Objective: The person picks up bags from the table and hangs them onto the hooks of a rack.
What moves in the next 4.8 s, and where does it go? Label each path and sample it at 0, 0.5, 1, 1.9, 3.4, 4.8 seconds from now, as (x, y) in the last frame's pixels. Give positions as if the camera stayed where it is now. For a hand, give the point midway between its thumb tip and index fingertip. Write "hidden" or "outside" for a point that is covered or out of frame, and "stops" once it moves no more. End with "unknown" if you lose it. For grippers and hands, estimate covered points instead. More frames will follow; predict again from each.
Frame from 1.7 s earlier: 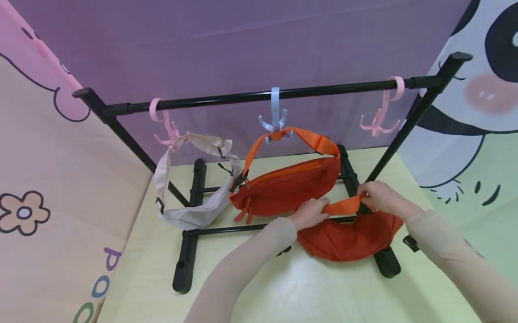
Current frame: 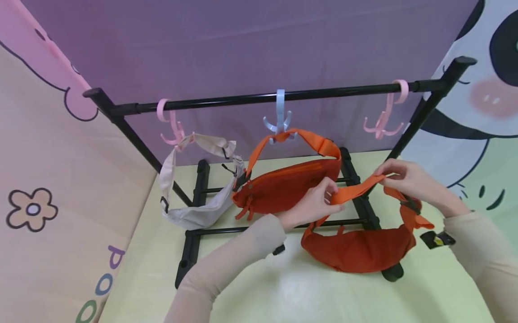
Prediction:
rust-red waist bag with orange strap: (359, 249) (358, 251) (350, 235) (361, 214) (359, 205) (355, 210)
left hand: (342, 200) (347, 195) (352, 186) (371, 150) (367, 130) (361, 144)
right hand: (377, 178) (384, 176) (392, 167) (414, 125) (404, 115) (398, 124)

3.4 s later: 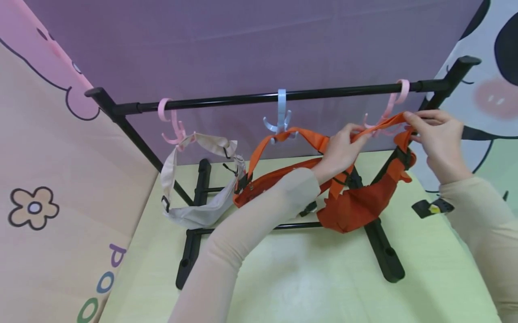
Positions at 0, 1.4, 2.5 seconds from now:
left hand: (369, 131) (362, 144) (349, 158)
right hand: (407, 115) (400, 124) (403, 125)

